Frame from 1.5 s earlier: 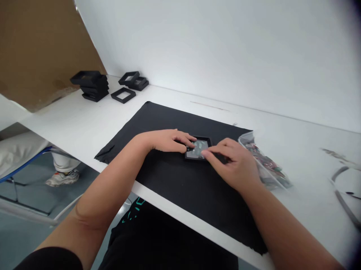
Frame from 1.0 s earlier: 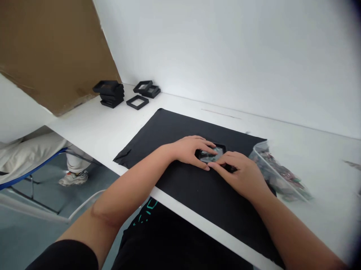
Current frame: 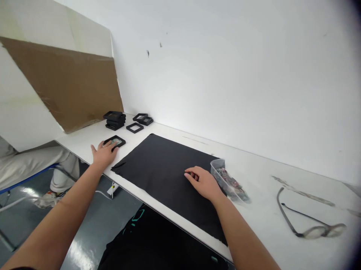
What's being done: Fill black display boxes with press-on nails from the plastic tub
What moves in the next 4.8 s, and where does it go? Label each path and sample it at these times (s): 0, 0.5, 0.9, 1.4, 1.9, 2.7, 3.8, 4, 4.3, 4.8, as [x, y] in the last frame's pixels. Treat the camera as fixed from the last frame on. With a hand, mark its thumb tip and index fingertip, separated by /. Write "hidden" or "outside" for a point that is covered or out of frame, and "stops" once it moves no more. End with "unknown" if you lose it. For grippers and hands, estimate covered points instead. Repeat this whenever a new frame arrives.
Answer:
black display box with green nails: [115, 143] [98, 135] stops
black hinged display box: [113, 116] [113, 116] [113, 116] [113, 116] [114, 116] [142, 109] [187, 166] [187, 169] [187, 172] [186, 173]
left hand: [118, 148]/[116, 144] [104, 140]/[99, 137] [103, 137]/[99, 134] [108, 131]/[106, 122] [115, 121]/[114, 117] [143, 121]/[144, 119] [188, 177]/[186, 160] [188, 186]/[189, 159] [188, 185]/[191, 158] [189, 188]/[191, 158]
right hand: [186, 174]/[184, 173] [186, 174]/[185, 174] [187, 174]/[186, 174] [188, 170]/[186, 173] [194, 167]/[189, 170] [196, 167]/[196, 159] [191, 166]/[190, 160] [192, 166]/[190, 162] [194, 168]/[189, 164] [192, 167]/[187, 162]

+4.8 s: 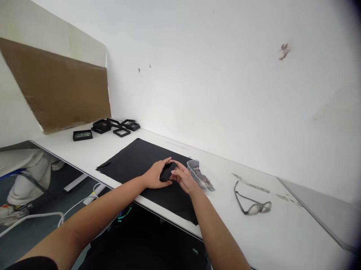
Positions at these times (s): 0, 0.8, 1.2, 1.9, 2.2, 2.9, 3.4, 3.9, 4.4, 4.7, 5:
black hinged display box: [168, 171] [168, 170] [170, 171] [162, 165] [160, 162] [158, 162] [154, 157] stops
clear plastic tub of press-on nails: [201, 176] [201, 176] [201, 176] [201, 176] [201, 176] [200, 174] [187, 178] [190, 178] stops
left hand: [170, 183]/[172, 158] [172, 185]/[173, 162] [174, 188]/[173, 162] [159, 151]/[161, 150] [158, 149]/[158, 150] [156, 151]/[146, 142] [178, 187]/[178, 184] [187, 183]/[194, 185] [183, 181]/[199, 176] [187, 179]/[201, 167] [188, 178]/[199, 165]
right hand: [173, 165]/[169, 162] [172, 162]/[170, 159] [175, 162]/[172, 160] [169, 170]/[167, 168] [165, 172]/[165, 169] [203, 183]/[208, 182] [206, 195]/[200, 195] [202, 197]/[198, 195] stops

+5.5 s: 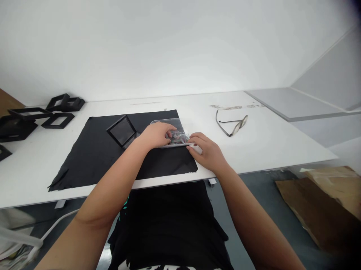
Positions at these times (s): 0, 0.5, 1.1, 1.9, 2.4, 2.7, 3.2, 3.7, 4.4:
clear plastic tub of press-on nails: [174, 135] [176, 134] [178, 135] [182, 131] [187, 131] stops
silver glitter press-on nail: hidden hidden hidden [171, 127] [166, 124] [165, 124] hidden hidden [184, 132]
left hand: [168, 140]/[176, 130] [178, 127]/[179, 123] [170, 124]/[177, 119] [169, 126]/[172, 133] [163, 126]/[168, 131] [160, 124]/[165, 125] [163, 125]/[165, 125] [166, 128]/[170, 124] [178, 135]/[181, 131]
right hand: [190, 146]/[187, 145] [191, 145]/[189, 144] [192, 145]/[190, 145] [196, 141]/[193, 139] [197, 140]/[199, 134] [198, 139]/[204, 127] [197, 139]/[204, 126] [205, 137]/[222, 122] [189, 139]/[186, 130]

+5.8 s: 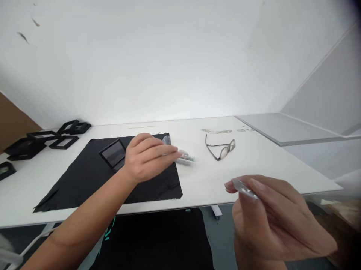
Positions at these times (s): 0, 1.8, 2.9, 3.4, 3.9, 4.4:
silver glitter press-on nail: [244, 189] [87, 166] hidden hidden [139, 172] [148, 170]
left hand: [175, 155]/[179, 159] [68, 159]/[84, 159] unknown
right hand: [234, 187]/[248, 180] [80, 178]/[85, 167] unknown

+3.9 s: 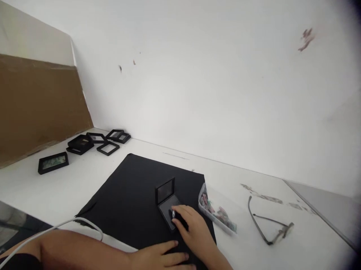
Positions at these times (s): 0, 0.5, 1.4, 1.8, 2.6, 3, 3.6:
silver glitter press-on nail: [173, 214] [184, 218] [173, 215] [174, 206] stops
right hand: [177, 217]/[171, 208] [183, 222]/[183, 211] [175, 218]/[171, 208] [184, 221]/[182, 207] [215, 200]/[215, 200] [214, 202]/[208, 199] [217, 199]/[213, 198]

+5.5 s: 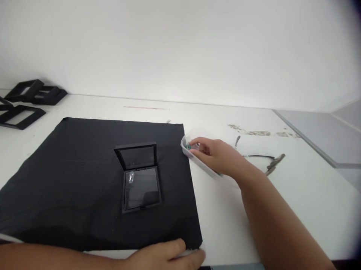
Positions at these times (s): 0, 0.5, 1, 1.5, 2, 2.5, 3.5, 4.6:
clear plastic tub of press-on nails: [199, 156] [188, 170] [193, 180] stops
pink glitter press-on nail: hidden hidden hidden [195, 181] [197, 181] [197, 184] hidden [197, 224]
right hand: [193, 150]/[192, 151] [188, 185]/[188, 183] [195, 197]/[200, 197] [194, 194]/[206, 200] [199, 198]/[192, 200] [198, 200]/[194, 203] [197, 239]/[216, 237] unknown

